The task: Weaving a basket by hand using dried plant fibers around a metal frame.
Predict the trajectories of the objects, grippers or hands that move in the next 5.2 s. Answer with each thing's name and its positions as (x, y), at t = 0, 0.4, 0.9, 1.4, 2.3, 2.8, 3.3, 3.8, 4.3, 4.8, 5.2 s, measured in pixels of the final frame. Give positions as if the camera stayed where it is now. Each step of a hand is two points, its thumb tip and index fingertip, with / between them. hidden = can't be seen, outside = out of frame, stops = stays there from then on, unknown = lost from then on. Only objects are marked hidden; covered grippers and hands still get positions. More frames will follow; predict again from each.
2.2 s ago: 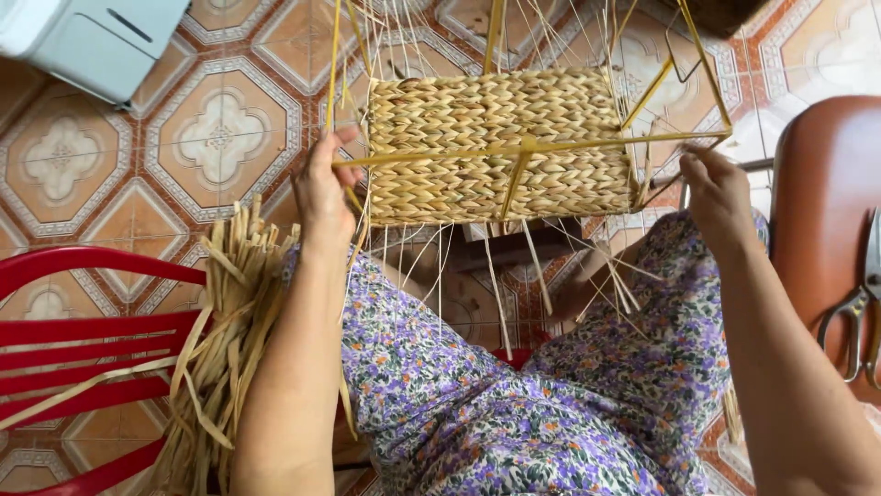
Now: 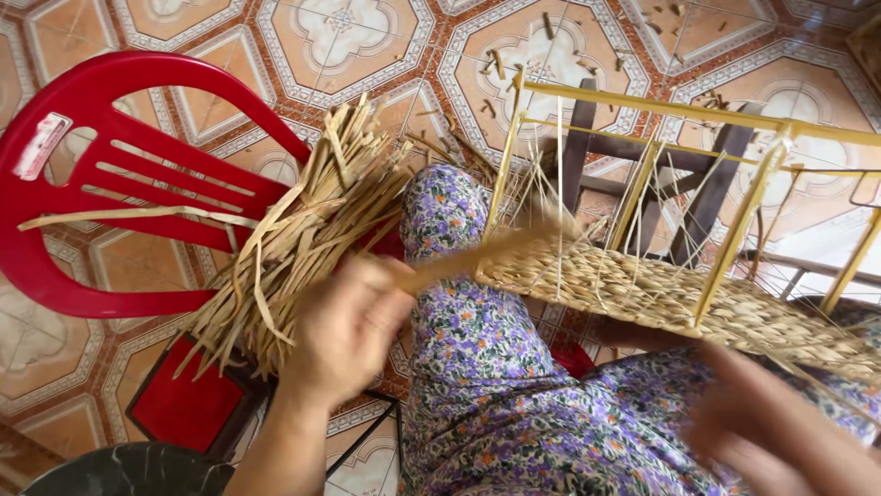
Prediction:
yellow metal basket frame with woven base: (681, 234) (681, 234) (654, 243) (660, 246) (648, 251) (673, 261) (691, 263) (716, 269) (721, 269) (692, 259) (682, 253)
dried plant fiber strand: (475, 255) (613, 462) (635, 455) (522, 278) (507, 297) (520, 304) (535, 339) (573, 360) (542, 334) (566, 381) (574, 392)
left hand: (397, 285)/(401, 281) (486, 303)/(477, 285) (474, 255)/(478, 269) (495, 262)/(508, 263) (429, 249)/(439, 251) (463, 264)/(478, 267) (504, 341)/(485, 336) (522, 316)/(517, 286) (508, 302)/(507, 292) (510, 288)/(509, 283) (508, 289)/(515, 288)

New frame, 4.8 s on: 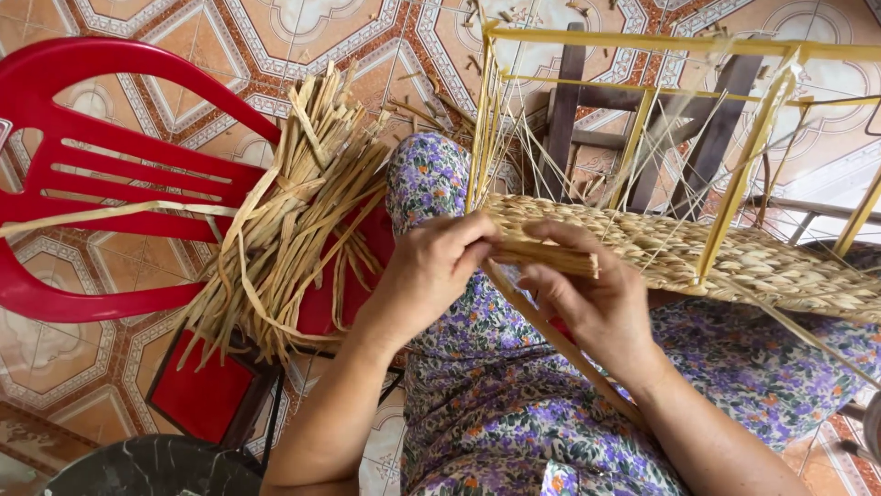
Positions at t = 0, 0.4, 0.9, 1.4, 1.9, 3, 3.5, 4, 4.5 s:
yellow metal basket frame with woven base: (674, 193) (661, 186) (671, 190) (671, 191) (668, 191) (685, 197) (680, 195) (631, 204) (620, 176)
dried plant fiber strand: (551, 335) (556, 342) (670, 273) (669, 153) (674, 316) (562, 278) (582, 297) (531, 310) (538, 306)
left hand: (487, 245)/(485, 240) (483, 246)/(490, 244) (513, 264)/(505, 249) (507, 238)/(503, 233) (502, 270)/(491, 245) (530, 259)/(531, 254) (559, 260)/(559, 248) (534, 260)/(537, 259) (427, 235)/(434, 208)
right hand: (535, 277)/(534, 234) (594, 336)/(586, 326) (643, 302)/(597, 309) (549, 274)/(539, 254) (655, 313)/(647, 299) (586, 298)/(572, 253) (579, 272)/(596, 259) (580, 308)/(583, 271) (595, 261)/(588, 244)

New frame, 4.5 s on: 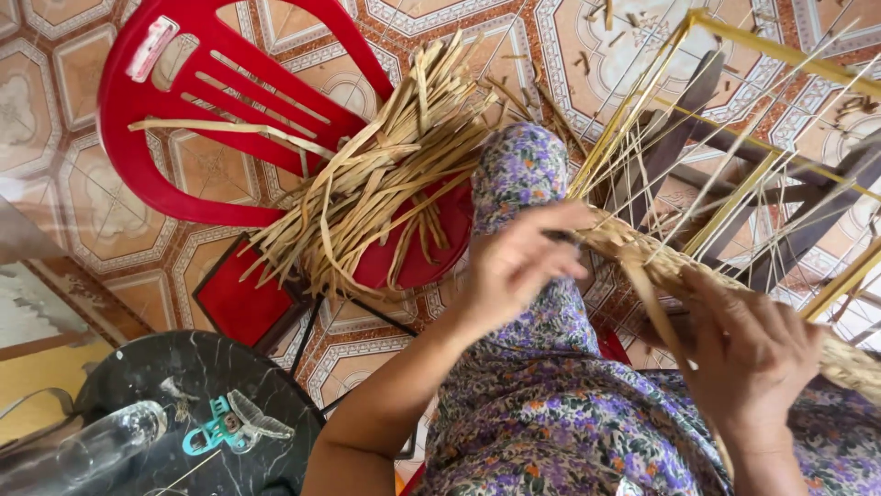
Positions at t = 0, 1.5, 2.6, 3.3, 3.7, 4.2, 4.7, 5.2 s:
yellow metal basket frame with woven base: (750, 234) (783, 254) (875, 274) outside outside outside outside outside
dried plant fiber strand: (661, 324) (661, 324) (803, 417) (812, 437) (755, 336) (816, 329) (795, 393) (778, 447)
dried plant fiber strand: hidden (374, 174) hidden outside outside outside (827, 442) outside
left hand: (556, 239)/(571, 214) (336, 195)/(343, 205) (688, 277)/(696, 259) (666, 301)/(672, 293) (683, 269)/(683, 261) (716, 294)/(726, 269) (698, 273)/(696, 267) (709, 284)/(709, 284)
right hand: (698, 311)/(695, 292) (704, 348)/(711, 308) outside (716, 294)/(728, 269) (735, 306)/(748, 292) (843, 358)/(828, 328) (738, 308)/(713, 274) (812, 356)/(836, 309)

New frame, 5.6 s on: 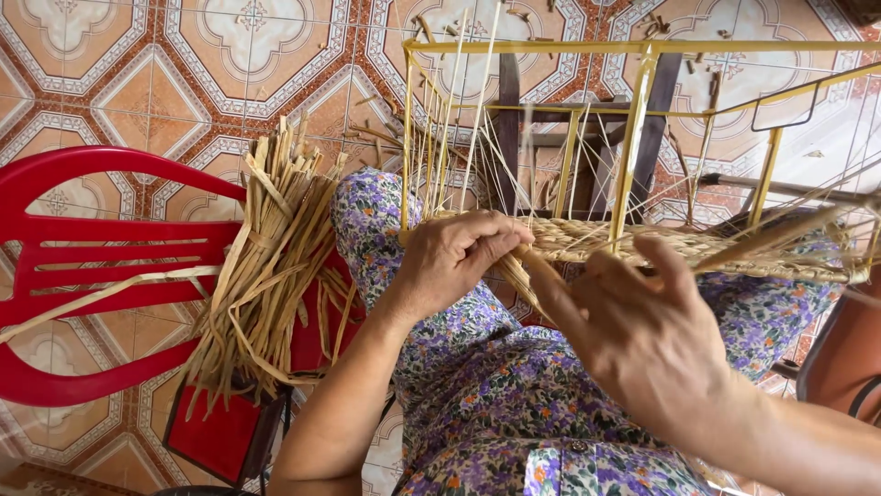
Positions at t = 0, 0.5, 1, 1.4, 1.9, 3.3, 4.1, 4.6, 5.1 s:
dried plant fiber strand: (523, 285) (589, 345) (696, 352) (648, 210) (679, 211) hidden hidden hidden hidden
dried plant fiber strand: (730, 254) (649, 276) (670, 269) (705, 289) (608, 337) hidden hidden hidden hidden
left hand: (518, 239)/(524, 235) (483, 249)/(472, 236) (517, 239)/(519, 229) (515, 243)/(508, 241) (519, 226)/(523, 227) (560, 263)/(559, 249) (551, 226)/(550, 223) (554, 235)/(546, 212) (568, 231)/(565, 225)
right hand: (584, 294)/(557, 273) (613, 317)/(608, 284) (535, 281)/(529, 251) (565, 268)/(550, 229) (631, 254)/(598, 254) (640, 283)/(624, 266) (588, 257)/(589, 204) (680, 272)/(675, 262) (671, 340)/(640, 319)

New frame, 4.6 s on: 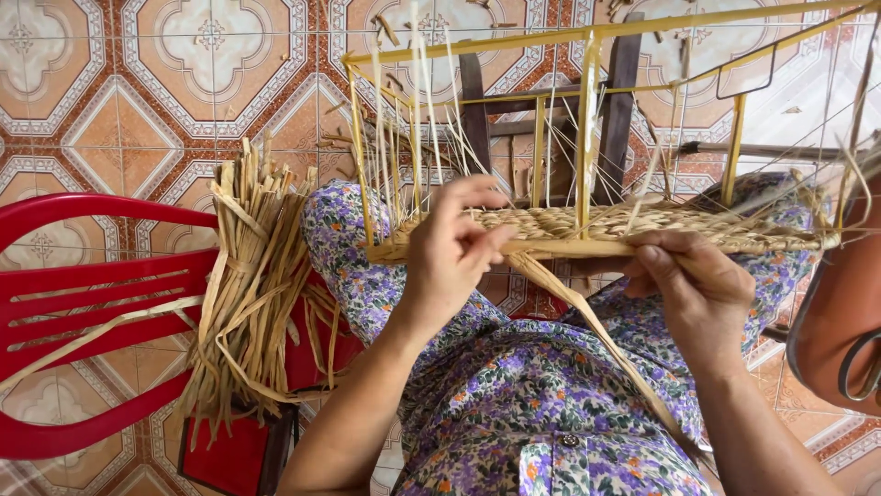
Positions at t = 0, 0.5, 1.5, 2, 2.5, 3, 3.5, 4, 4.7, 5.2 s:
left hand: (514, 229)/(502, 206) (524, 224)/(521, 218) (516, 218)/(523, 200) (549, 234)/(555, 228) (547, 268)/(544, 247) (553, 213)/(550, 210) (554, 241)/(543, 230) (558, 216)/(559, 211) (567, 255)/(572, 222) (576, 266)/(618, 232)
right hand: (646, 250)/(641, 240) (641, 321)/(612, 302) (562, 247)/(549, 233) (651, 237)/(648, 224) (789, 342)/(772, 323) (671, 307)/(641, 295) (568, 184)/(579, 159) (606, 180)/(615, 131) (685, 269)/(667, 255) (754, 362)/(690, 352)

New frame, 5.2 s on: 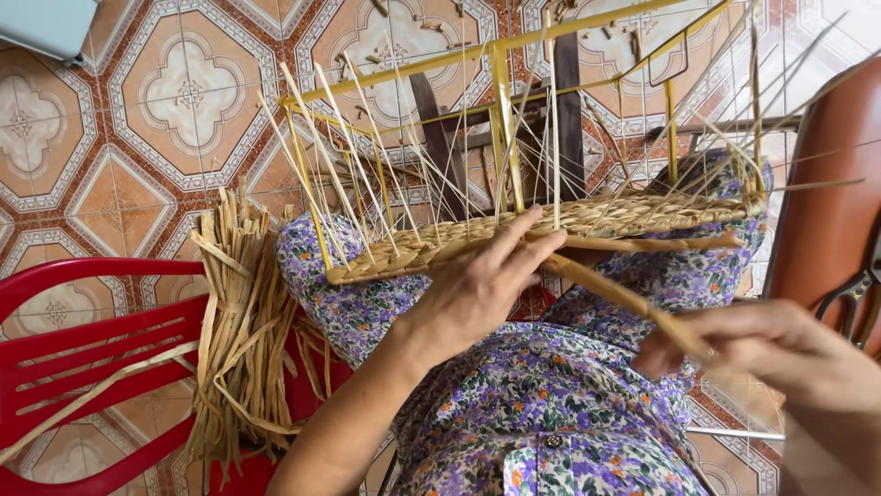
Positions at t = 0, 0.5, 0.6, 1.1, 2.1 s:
left hand: (531, 271)/(560, 234) (523, 226)/(525, 218) (524, 218)/(526, 210) (553, 240)/(568, 226) (572, 250)/(577, 236)
right hand: (700, 341)/(647, 340) (580, 231)/(557, 221) (582, 229)/(559, 225) (655, 237)/(651, 220) (646, 270)/(637, 237)

